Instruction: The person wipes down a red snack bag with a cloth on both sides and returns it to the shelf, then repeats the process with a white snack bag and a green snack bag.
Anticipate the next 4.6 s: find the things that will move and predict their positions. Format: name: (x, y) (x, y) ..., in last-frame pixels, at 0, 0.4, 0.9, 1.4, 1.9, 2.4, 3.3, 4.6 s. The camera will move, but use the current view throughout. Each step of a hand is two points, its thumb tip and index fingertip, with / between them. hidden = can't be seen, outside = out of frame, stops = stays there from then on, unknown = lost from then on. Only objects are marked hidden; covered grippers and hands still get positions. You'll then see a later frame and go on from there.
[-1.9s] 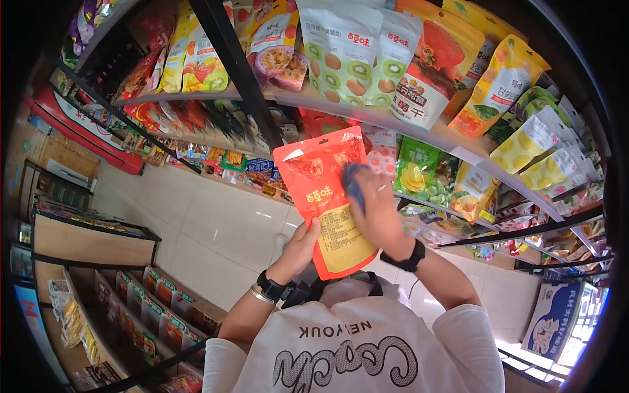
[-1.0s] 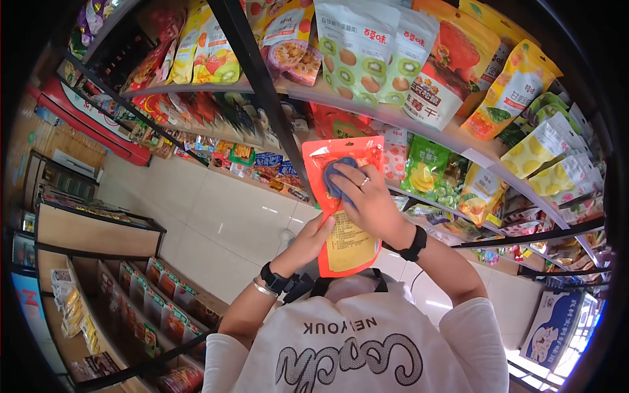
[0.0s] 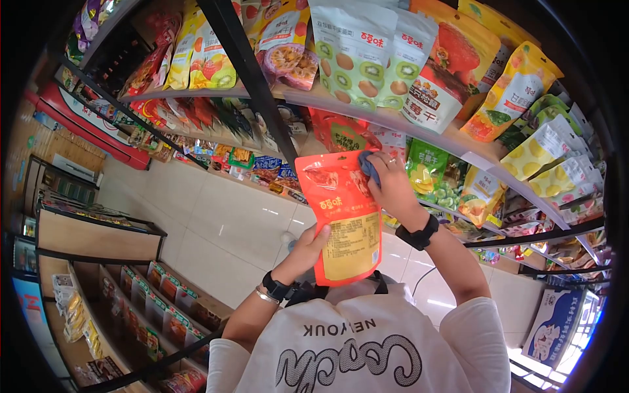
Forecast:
red snack bag: (344, 214) (336, 208) (330, 204) (343, 194) (339, 203) (343, 201) (346, 211) (339, 192)
blue-gray cloth: (369, 166) (369, 168) (369, 188) (332, 247) (345, 191) (330, 209) (345, 191) (324, 243)
left hand: (329, 225)/(340, 222) (316, 225)/(329, 220) (308, 221)/(323, 217) (316, 212)/(331, 207) (312, 214)/(335, 213) (310, 211)/(335, 210) (323, 216)/(341, 217) (303, 204)/(327, 199)
right hand: (371, 179)/(368, 158) (374, 181)/(372, 157) (372, 198)/(370, 174) (346, 266)/(325, 254) (351, 212)/(345, 189) (342, 230)/(329, 209) (353, 202)/(348, 176) (333, 262)/(318, 243)

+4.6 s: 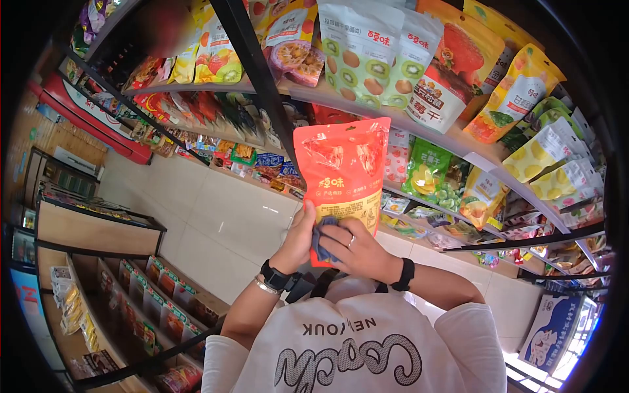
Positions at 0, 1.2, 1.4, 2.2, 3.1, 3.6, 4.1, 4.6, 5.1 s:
red snack bag: (342, 189) (345, 177) (330, 174) (312, 132) (309, 122) (306, 124) (294, 125) (303, 128) (313, 126)
blue-gray cloth: (326, 239) (371, 223) (366, 221) (346, 165) hidden hidden (340, 166) (349, 172) (375, 163)
left hand: (306, 199)/(330, 196) (368, 237)/(352, 186) (360, 241)/(332, 182) (317, 163)/(328, 166) (319, 150)/(319, 148) (328, 155)/(320, 149) (330, 155)/(323, 152) (333, 162)/(333, 162) (337, 152)/(338, 160)
right hand: (335, 258)/(320, 239) (362, 220)/(365, 206) (359, 226)/(357, 211) (343, 165)/(341, 156) (339, 151)/(337, 144) (341, 154)/(342, 148) (338, 151)/(342, 147) (346, 160)/(351, 153) (370, 147)/(387, 148)

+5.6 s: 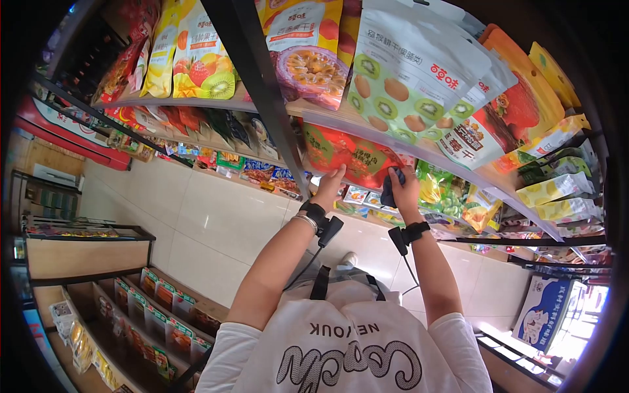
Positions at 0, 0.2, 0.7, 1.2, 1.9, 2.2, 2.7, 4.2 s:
red snack bag: (371, 163) (377, 167) (404, 195) (414, 209) (397, 225) (387, 228) (371, 238) (400, 269)
blue-gray cloth: (391, 188) (400, 190) (431, 226) (450, 232) (434, 238) (426, 254) (421, 261) (394, 258)
left hand: (344, 164)/(341, 170) (349, 169)/(342, 171) (373, 197)/(360, 182) (389, 226)/(386, 217) (368, 229)/(378, 226) (352, 238)/(363, 232) (341, 245)/(352, 231) (378, 265)/(388, 261)
right hand: (391, 170)/(397, 170) (401, 173)/(405, 173) (431, 208)/(434, 204) (452, 214)/(456, 214) (433, 221)/(436, 217) (414, 247)/(419, 237) (412, 249)/(416, 244) (396, 263)/(396, 246)

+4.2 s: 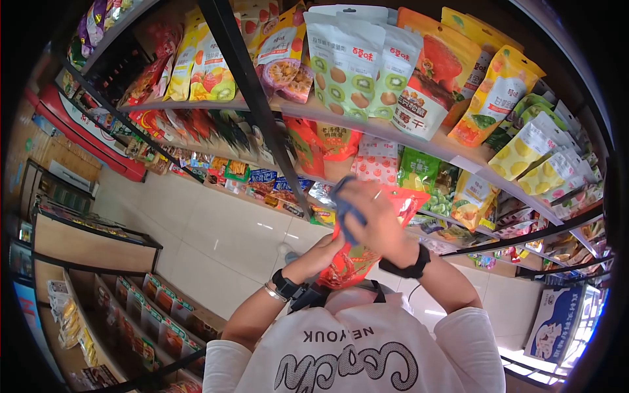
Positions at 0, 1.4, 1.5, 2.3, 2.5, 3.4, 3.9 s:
red snack bag: (366, 236) (355, 202) (354, 200) (333, 200) (341, 211) (344, 205) (346, 202)
blue-gray cloth: (346, 206) (340, 263) (341, 260) (354, 251) (371, 225) (381, 227) (351, 254)
left hand: (343, 231)/(358, 234) (317, 199)/(343, 197) (316, 199)/(342, 196) (295, 202)/(324, 197) (302, 206)/(329, 202) unknown
right hand: (351, 215)/(345, 192) (352, 274)/(336, 267) (351, 271)/(336, 264) (359, 265)/(352, 247) (371, 232)/(371, 211) (376, 236)/(379, 217) (362, 264)/(348, 260)

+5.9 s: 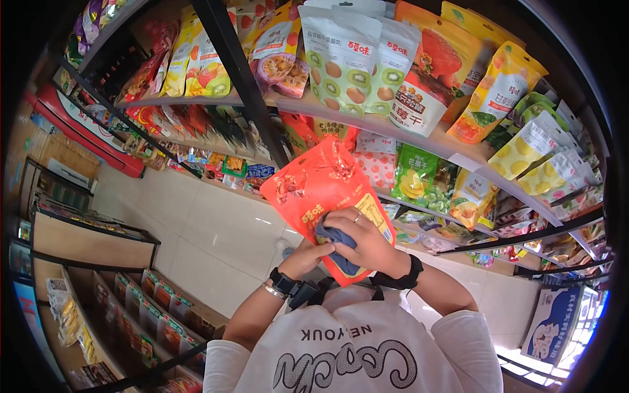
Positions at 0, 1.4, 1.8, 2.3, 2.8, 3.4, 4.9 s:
red snack bag: (332, 206) (351, 213) (356, 222) (354, 217) (350, 210) (351, 206) (335, 184)
blue-gray cloth: (337, 244) (362, 210) (357, 207) (388, 182) (350, 222) (336, 264) (387, 205)
left hand: (332, 246)/(335, 219) (325, 208)/(346, 209) (335, 217)/(353, 218) (328, 213)/(348, 213) (321, 206)/(347, 204) (318, 199)/(340, 195) (342, 231)/(338, 206)
right hand: (335, 245)/(328, 224) (362, 224)/(361, 201) (360, 219)/(352, 197) (390, 184)/(390, 165) (353, 237)/(348, 217) (346, 273)/(334, 267) (374, 197)/(382, 187)

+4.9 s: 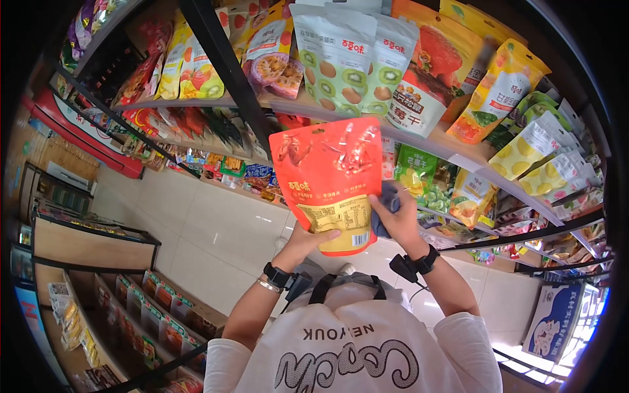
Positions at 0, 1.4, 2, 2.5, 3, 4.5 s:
red snack bag: (331, 187) (324, 180) (348, 211) (361, 203) (347, 199) (354, 200)
blue-gray cloth: (385, 207) (352, 232) (386, 214) (383, 185) (401, 195) (350, 232)
left hand: (339, 234)/(335, 208) (337, 232)/(333, 209) (344, 261)/(344, 228) (356, 252)/(357, 227) (342, 248)/(341, 222) (336, 210)/(345, 203)
right hand: (371, 199)/(380, 189) (356, 245)/(349, 227) (388, 226)/(387, 202) (380, 209)/(379, 180) (398, 189)/(404, 174) (356, 232)/(350, 214)

